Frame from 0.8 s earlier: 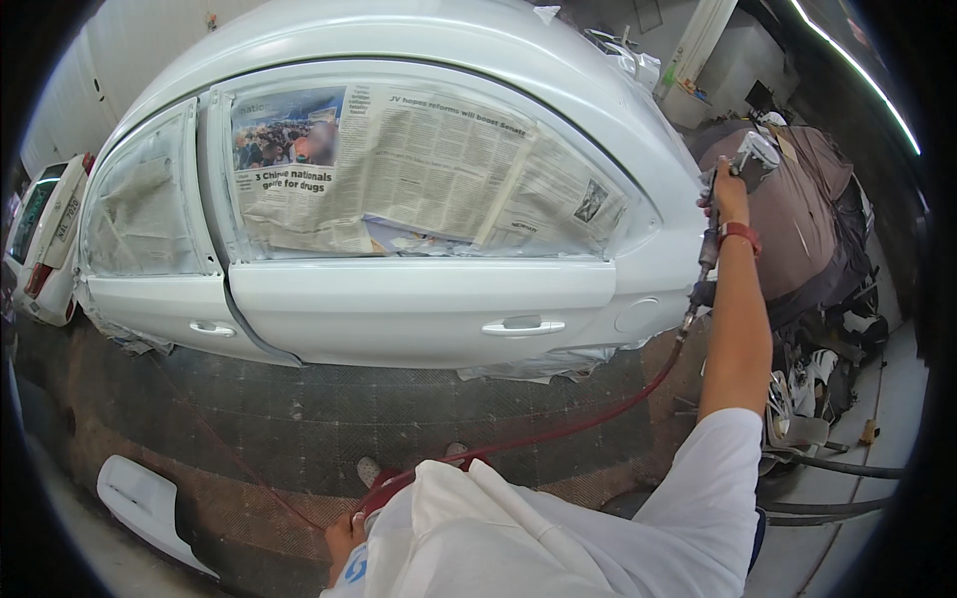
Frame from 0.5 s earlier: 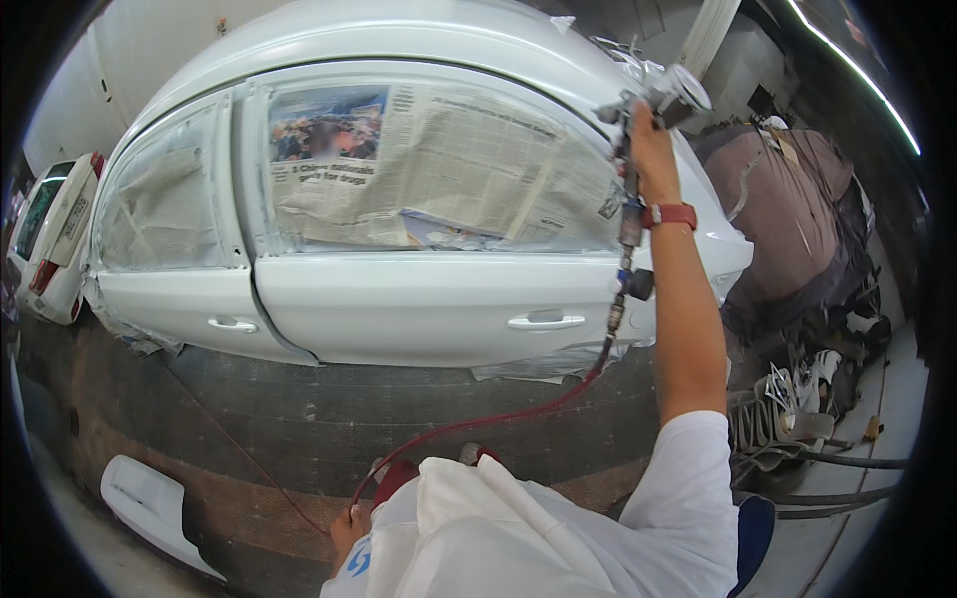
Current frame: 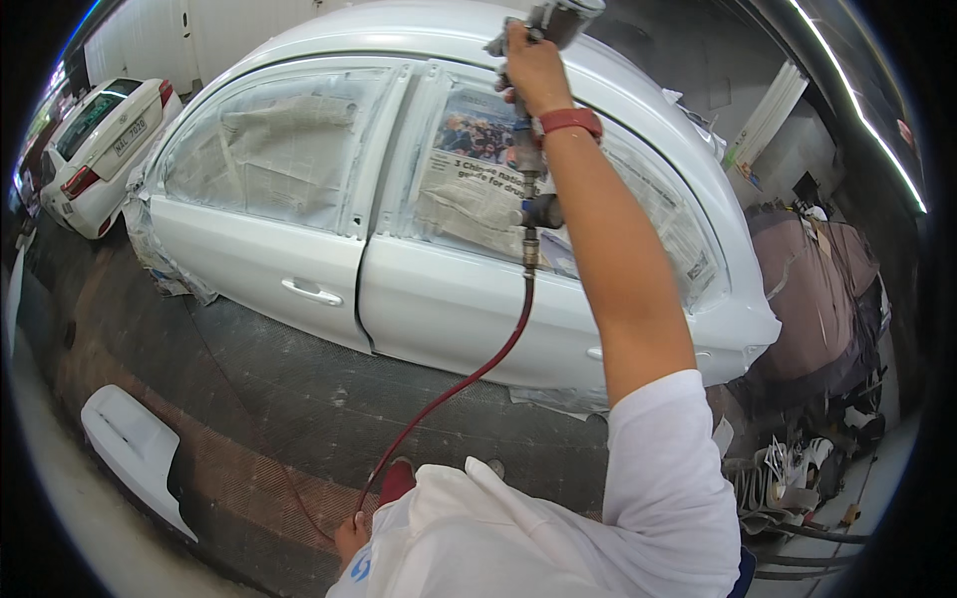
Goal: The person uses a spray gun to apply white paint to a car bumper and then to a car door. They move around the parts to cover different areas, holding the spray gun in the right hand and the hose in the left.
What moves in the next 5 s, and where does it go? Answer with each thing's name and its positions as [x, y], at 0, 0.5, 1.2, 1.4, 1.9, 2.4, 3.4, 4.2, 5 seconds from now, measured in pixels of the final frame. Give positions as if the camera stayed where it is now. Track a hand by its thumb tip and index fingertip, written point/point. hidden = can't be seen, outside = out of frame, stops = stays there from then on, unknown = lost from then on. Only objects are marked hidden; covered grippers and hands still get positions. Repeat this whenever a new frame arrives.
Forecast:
metal spray gun with paint cup: [529, 36] [648, 126] [754, 315] [747, 309] [751, 271] [726, 335] [559, 266] [503, 251] [735, 356]
red air hose: [426, 408] [439, 419] [482, 432] [483, 434] [496, 437] [518, 495] [425, 509] [393, 497] [529, 504]
left hand: [360, 515]/[359, 524] [348, 498]/[343, 508] [368, 485]/[358, 495] [372, 491]/[361, 502] [393, 496]/[380, 503] [411, 495]/[393, 500] [323, 514]/[315, 517] [311, 527]/[305, 532] [443, 503]/[435, 492]
right hand: [516, 22]/[503, 65] [639, 115]/[619, 147] [760, 307]/[742, 307] [752, 298]/[732, 302] [761, 263]/[739, 269] [728, 336]/[710, 345] [561, 263]/[548, 292] [500, 239]/[487, 269] [733, 349]/[719, 361]

